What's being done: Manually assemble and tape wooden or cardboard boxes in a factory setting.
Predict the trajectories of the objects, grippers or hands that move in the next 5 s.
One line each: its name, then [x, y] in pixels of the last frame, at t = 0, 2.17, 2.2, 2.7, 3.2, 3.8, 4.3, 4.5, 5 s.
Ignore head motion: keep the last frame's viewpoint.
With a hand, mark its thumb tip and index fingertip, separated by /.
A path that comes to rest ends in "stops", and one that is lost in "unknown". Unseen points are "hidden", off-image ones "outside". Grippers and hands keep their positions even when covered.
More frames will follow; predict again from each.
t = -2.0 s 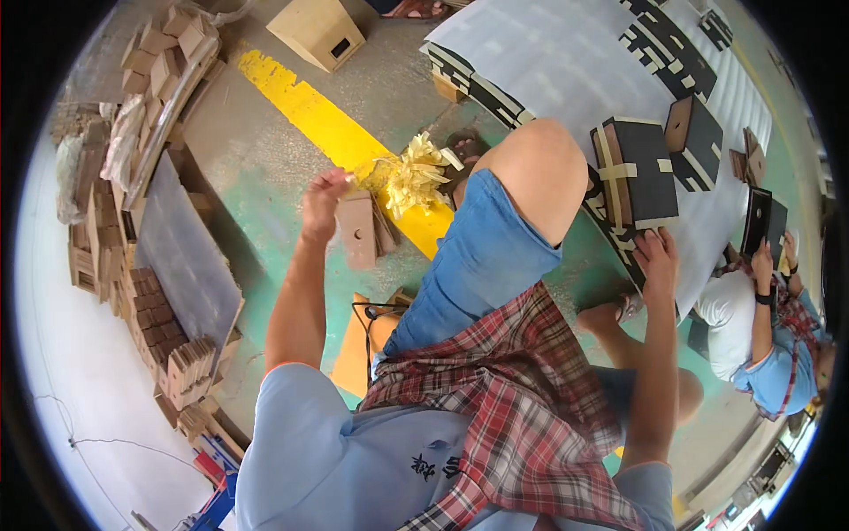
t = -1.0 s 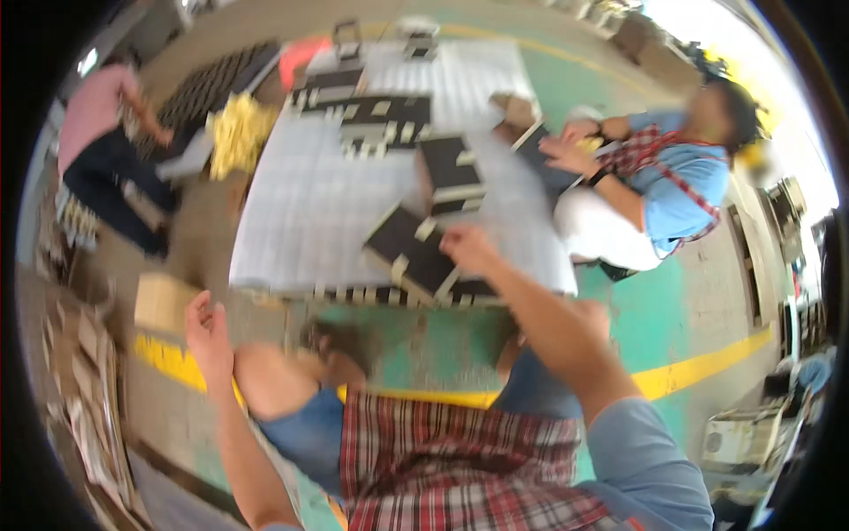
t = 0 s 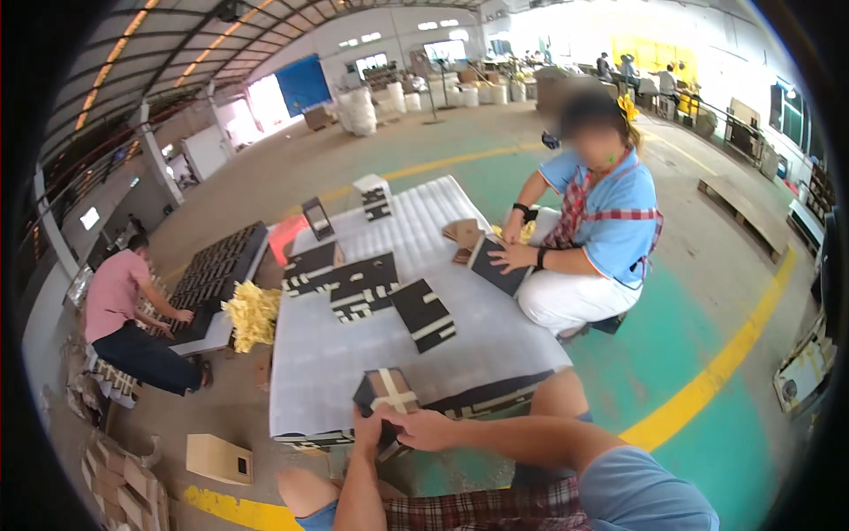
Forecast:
black wooden speaker box: [386, 405] [413, 376] [410, 377] [409, 375] [412, 376] [415, 375] [423, 369] [420, 377] [418, 373]
left hand: [384, 404]/[365, 397] [402, 393]/[391, 374] [401, 392]/[391, 373] [393, 383]/[376, 381] [388, 379]/[384, 384] [393, 378]/[385, 380] [389, 374]/[391, 378] [394, 377]/[392, 384] [387, 388]/[387, 388]
right hand: [400, 437]/[380, 411] [423, 360]/[433, 339] [423, 359]/[432, 339] [420, 365]/[443, 330] [419, 370]/[438, 328] [423, 362]/[444, 330] [439, 350]/[455, 323] [432, 361]/[448, 328] [422, 368]/[448, 328]

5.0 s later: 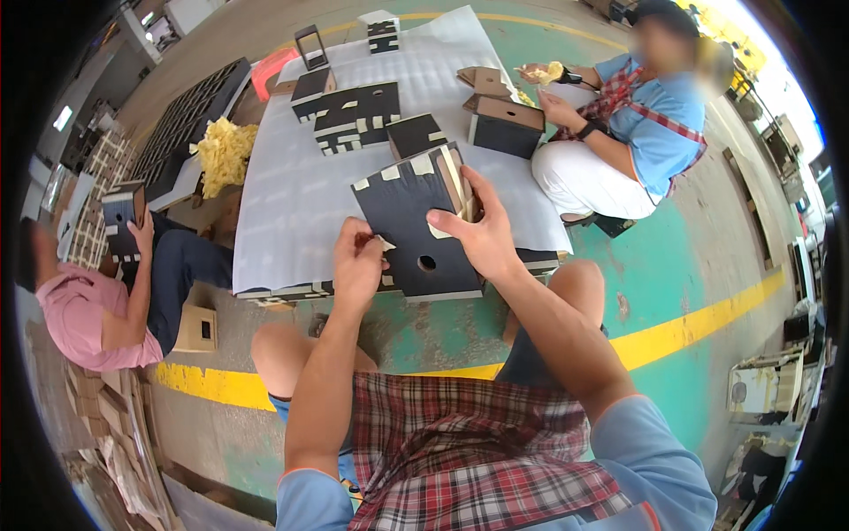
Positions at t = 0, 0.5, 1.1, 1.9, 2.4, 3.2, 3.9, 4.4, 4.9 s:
black wooden speaker box: [421, 222] [423, 228] [426, 235] [454, 236] [448, 240] [485, 253] [472, 274] [497, 243] [469, 214]
brown fiberboard panel with hole: hidden hidden hidden hidden hidden [462, 265] [439, 305] [464, 251] [428, 221]
wad of masking tape strips: hidden hidden hidden hidden hidden [428, 238] [372, 273] [355, 280] [406, 256]
left hand: [377, 236]/[377, 236] [372, 236]/[365, 237] [379, 239]/[369, 237] [401, 230]/[396, 250] [402, 252]/[399, 261] [219, 265]/[228, 274] [372, 271]/[365, 272] [341, 267]/[344, 258] [411, 263]/[404, 259]
right hand: [432, 216]/[466, 172] [442, 218]/[466, 183] [450, 222]/[464, 188] [485, 209]/[482, 186] [474, 212]/[476, 185] [529, 206]/[483, 213] [521, 244]/[487, 221] [548, 206]/[502, 217] [518, 192]/[472, 196]

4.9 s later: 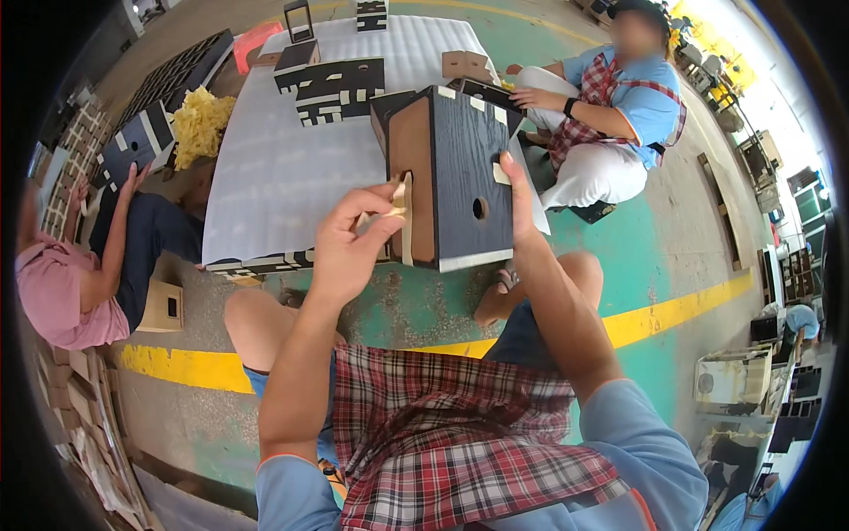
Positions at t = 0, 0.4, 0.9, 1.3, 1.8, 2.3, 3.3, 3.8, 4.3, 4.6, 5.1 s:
black wooden speaker box: [454, 175] [467, 144] [432, 168] [447, 135] [473, 153] [496, 144] [424, 187] [421, 200] [443, 187] stops
brown fiberboard panel with hole: [411, 179] [431, 134] [386, 176] [404, 125] [411, 169] [177, 317] hidden hidden hidden hidden hidden
brown fiberboard panel with hole: hidden hidden hidden hidden hidden hidden hidden [437, 200] [455, 190] [474, 194] [465, 199]
wad of masking tape strips: [391, 206] [378, 201] [363, 196] [485, 328] hidden hidden [277, 228] [317, 223] [369, 217] [379, 227] [366, 232]
left hand: [396, 214]/[389, 209] [407, 228]/[408, 228] [377, 196]/[370, 176] [505, 356]/[510, 338] [435, 194]/[417, 183] [153, 302]/[158, 294] [306, 210]/[298, 207] [347, 169]/[356, 181] [387, 213]/[386, 169] [447, 237]/[383, 176] [426, 223]/[373, 200]
right hand: [506, 155]/[458, 159] [519, 134]/[481, 135] [484, 133]/[446, 143] [500, 120]/[455, 122] [522, 127]/[504, 127] [546, 127]/[521, 129] [461, 153]/[442, 157] [434, 175]/[395, 183] [441, 181]/[407, 187] [448, 174]/[414, 163] [443, 190]/[412, 181]

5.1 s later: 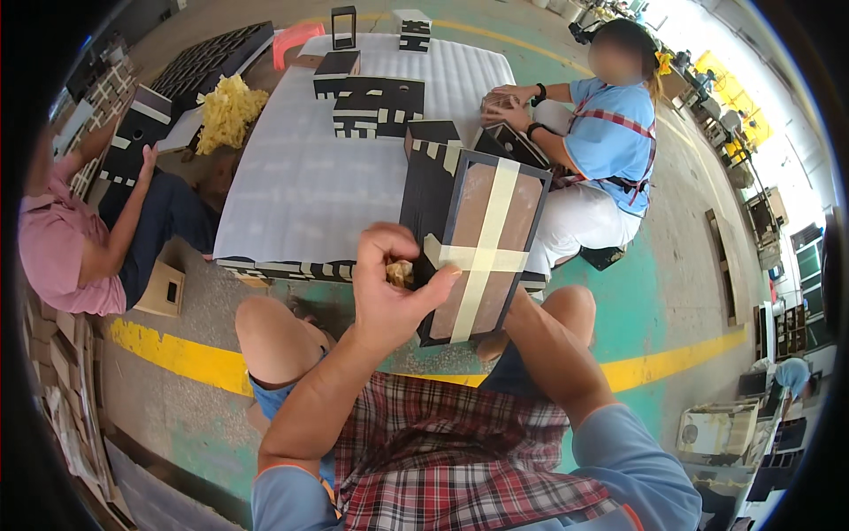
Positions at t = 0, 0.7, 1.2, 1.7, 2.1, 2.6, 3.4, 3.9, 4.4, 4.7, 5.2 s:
black wooden speaker box: [472, 243] [459, 251] [453, 226] [427, 215] [453, 189] [479, 170] [428, 235] [407, 253] [445, 232] [485, 227] [471, 214]
brown fiberboard panel with hole: [488, 254] [471, 266] [449, 235] [407, 214] [445, 184] [478, 165] [406, 246] [388, 289] [430, 237] [428, 260] [206, 399]
wad of masking tape strips: [399, 273] [384, 269] [371, 247] [372, 255] [373, 261] [468, 351] [367, 238] [313, 227] [406, 301] [428, 307] hidden
left hand: [454, 274]/[410, 246] [418, 267]/[408, 240] [403, 236]/[401, 231] [544, 454]/[542, 447] [412, 259]/[387, 211] [472, 372]/[475, 364] [386, 226]/[379, 217] [281, 202]/[284, 201] [422, 281]/[422, 247] [442, 281]/[421, 273] [223, 398]/[217, 400]
right hand: [467, 238]/[439, 224] [469, 231]/[442, 225] [509, 190]/[462, 193] [483, 183]/[454, 204] [506, 185]/[465, 188] [527, 180]/[486, 174] [492, 197]/[460, 221] [453, 213]/[438, 240] [501, 197]/[476, 223] [513, 192]/[489, 199] [511, 199]/[502, 208]

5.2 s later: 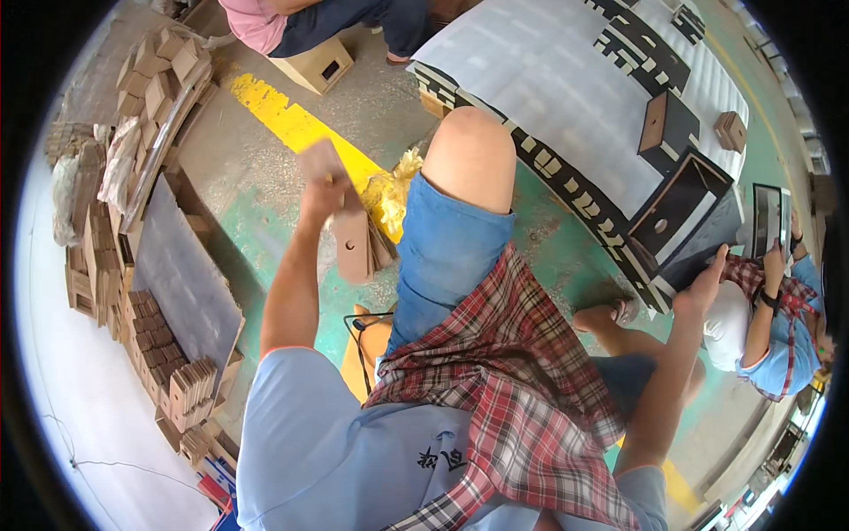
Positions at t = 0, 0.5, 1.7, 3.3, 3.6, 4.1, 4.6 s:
black wooden speaker box: [687, 223] [675, 229] [747, 230] [719, 232] [723, 232] [724, 237] [721, 240]
left hand: [346, 182]/[336, 180] [360, 158]/[361, 129] [684, 205]/[684, 203] [658, 253]/[645, 251] [661, 251]/[648, 253] [664, 251]/[643, 255] [662, 242]/[644, 253]
right hand: [725, 246]/[708, 243] [714, 253]/[698, 248] [734, 235]/[730, 218] [692, 236]/[689, 229] [697, 239]/[694, 228] [700, 240]/[698, 226] [706, 241]/[700, 226]

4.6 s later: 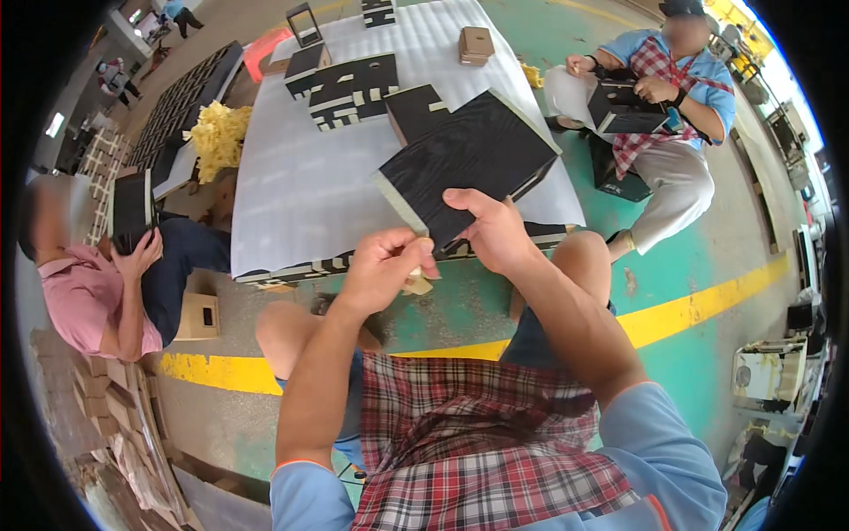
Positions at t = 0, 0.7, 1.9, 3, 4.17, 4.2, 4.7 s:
black wooden speaker box: [467, 170] [454, 180] [465, 185] [377, 222] [436, 243] [436, 244] [433, 221]
wad of masking tape strips: [417, 281] [394, 266] [207, 245] hidden [370, 273] [368, 273] hidden
left hand: [427, 243]/[427, 266] [396, 252]/[395, 263] [183, 240]/[190, 242] [297, 213]/[309, 211] [394, 280]/[381, 275] [393, 278]/[382, 273] [355, 251]/[355, 229]
right hand: [452, 193]/[441, 187] [452, 197]/[437, 190] [484, 220]/[456, 193] [373, 256]/[361, 235] [474, 173]/[445, 193] [474, 175]/[446, 194] [445, 199]/[430, 209]

